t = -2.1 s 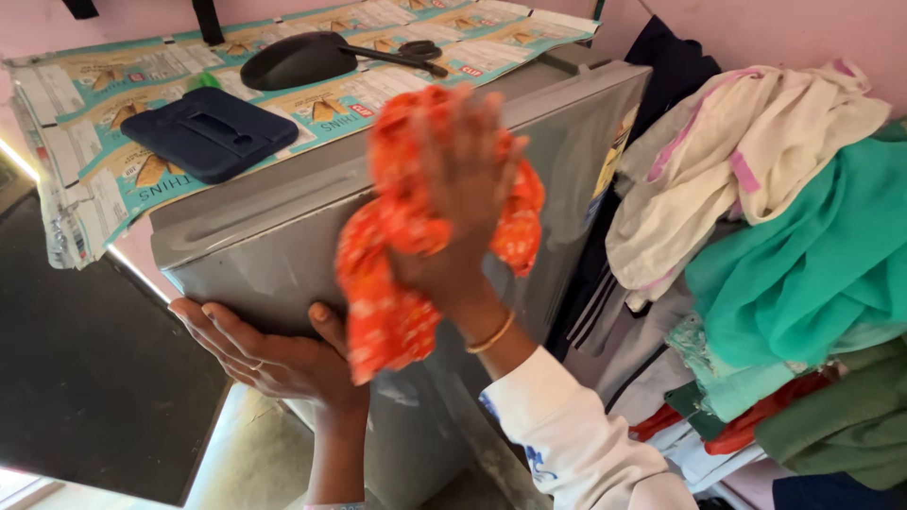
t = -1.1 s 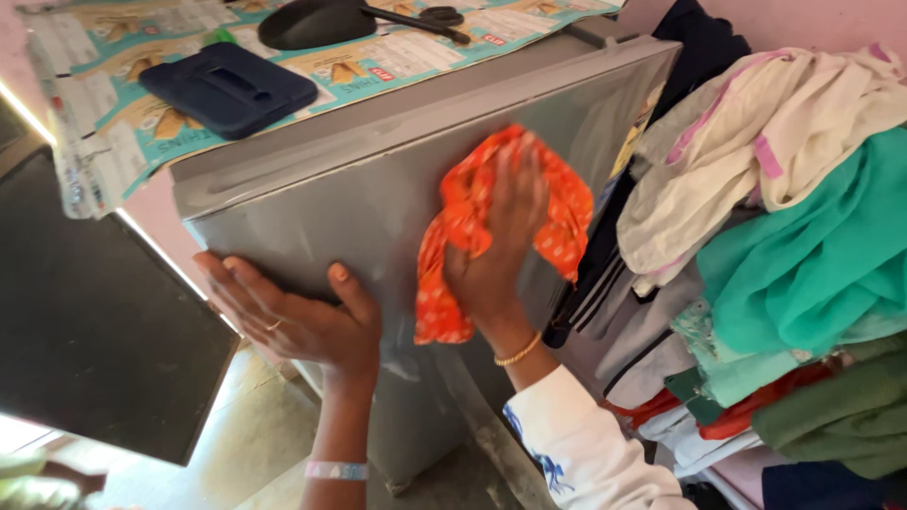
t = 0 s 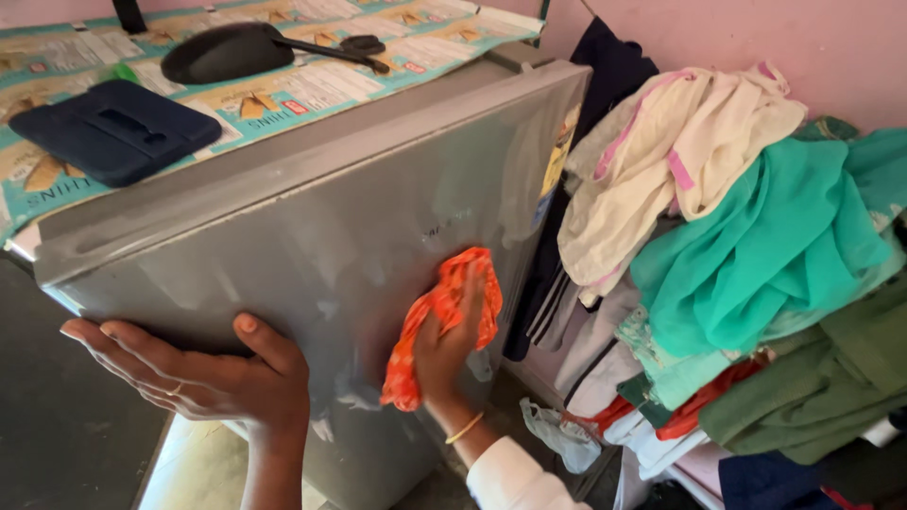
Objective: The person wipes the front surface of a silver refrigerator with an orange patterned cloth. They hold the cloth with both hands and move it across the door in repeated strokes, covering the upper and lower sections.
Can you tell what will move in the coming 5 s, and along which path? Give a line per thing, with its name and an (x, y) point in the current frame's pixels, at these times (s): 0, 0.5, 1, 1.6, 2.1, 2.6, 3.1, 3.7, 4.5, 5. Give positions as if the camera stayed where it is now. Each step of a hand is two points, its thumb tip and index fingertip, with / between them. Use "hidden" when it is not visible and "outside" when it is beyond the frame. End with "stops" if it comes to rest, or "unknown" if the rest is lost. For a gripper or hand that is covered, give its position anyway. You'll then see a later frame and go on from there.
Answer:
orange patterned cloth: (442, 319) (462, 224) (482, 232) (413, 321) (481, 240) (493, 252) (540, 193) (547, 248) (530, 223) (505, 247)
left hand: (233, 317)/(120, 326) (237, 323)/(122, 329) (240, 323)/(117, 329) (237, 323)/(120, 328) (247, 323)/(129, 328) (254, 321)/(138, 324) (261, 321)/(142, 321) (256, 333)/(153, 330) unknown
right hand: (438, 306)/(471, 262) (427, 222)/(483, 179) (481, 220)/(512, 181) (395, 327)/(425, 280) (462, 238)/(491, 193) (506, 223)/(541, 193) (554, 163)/(582, 126) (576, 198)/(564, 188) (540, 199)/(569, 176) (505, 237)/(538, 210)

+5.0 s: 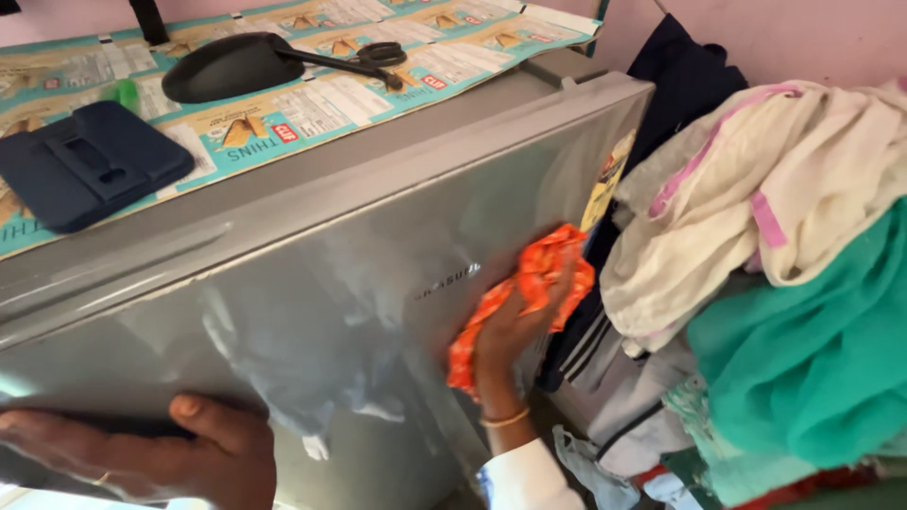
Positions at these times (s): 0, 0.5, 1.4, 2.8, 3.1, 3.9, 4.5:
orange patterned cloth: (524, 295) (448, 367) (405, 423) (379, 423) (400, 417) (355, 457) (353, 484)
left hand: (179, 403)/(31, 422) (190, 396)/(31, 414) (252, 405)/(162, 371) (295, 464)/(189, 475) (294, 462)/(202, 467) (294, 472)/(228, 460) (277, 476)/(228, 468)
right hand: (525, 284)/(570, 252) (426, 361)/(476, 319) (381, 411)/(425, 372) (331, 461)/(359, 394) (373, 412)/(406, 366) (308, 466)/(321, 434) (323, 476)/(326, 464)

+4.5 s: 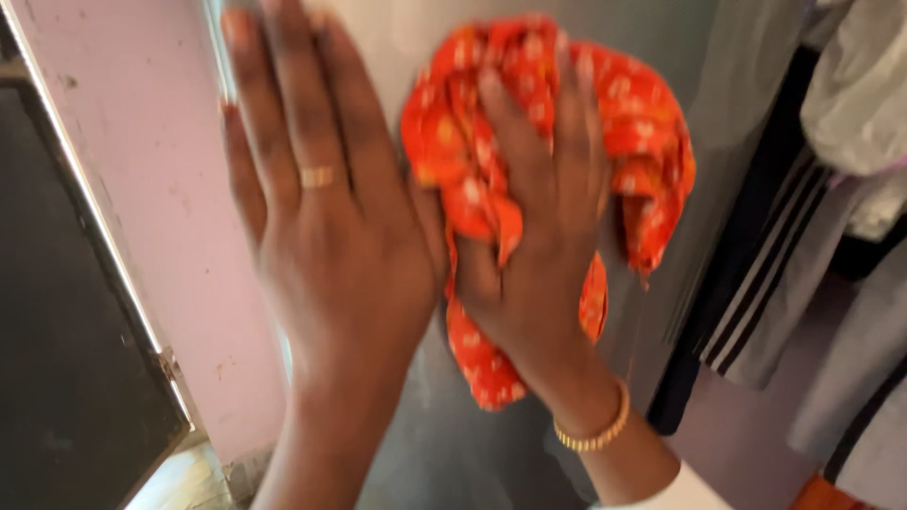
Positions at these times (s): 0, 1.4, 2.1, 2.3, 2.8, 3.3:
orange patterned cloth: (536, 177) (570, 298) (514, 262) (487, 242) (437, 93) (361, 61)
left hand: (389, 149)/(316, 31) (279, 336)/(219, 263) (342, 314)/(216, 246) (339, 313)/(192, 261) (292, 303)/(142, 271) (241, 414)/(127, 353)
right hand: (465, 190)/(497, 94) (470, 282)/(536, 173) (421, 243)/(444, 118) (359, 252)/(358, 117) (270, 107)/outside (168, 44)/outside

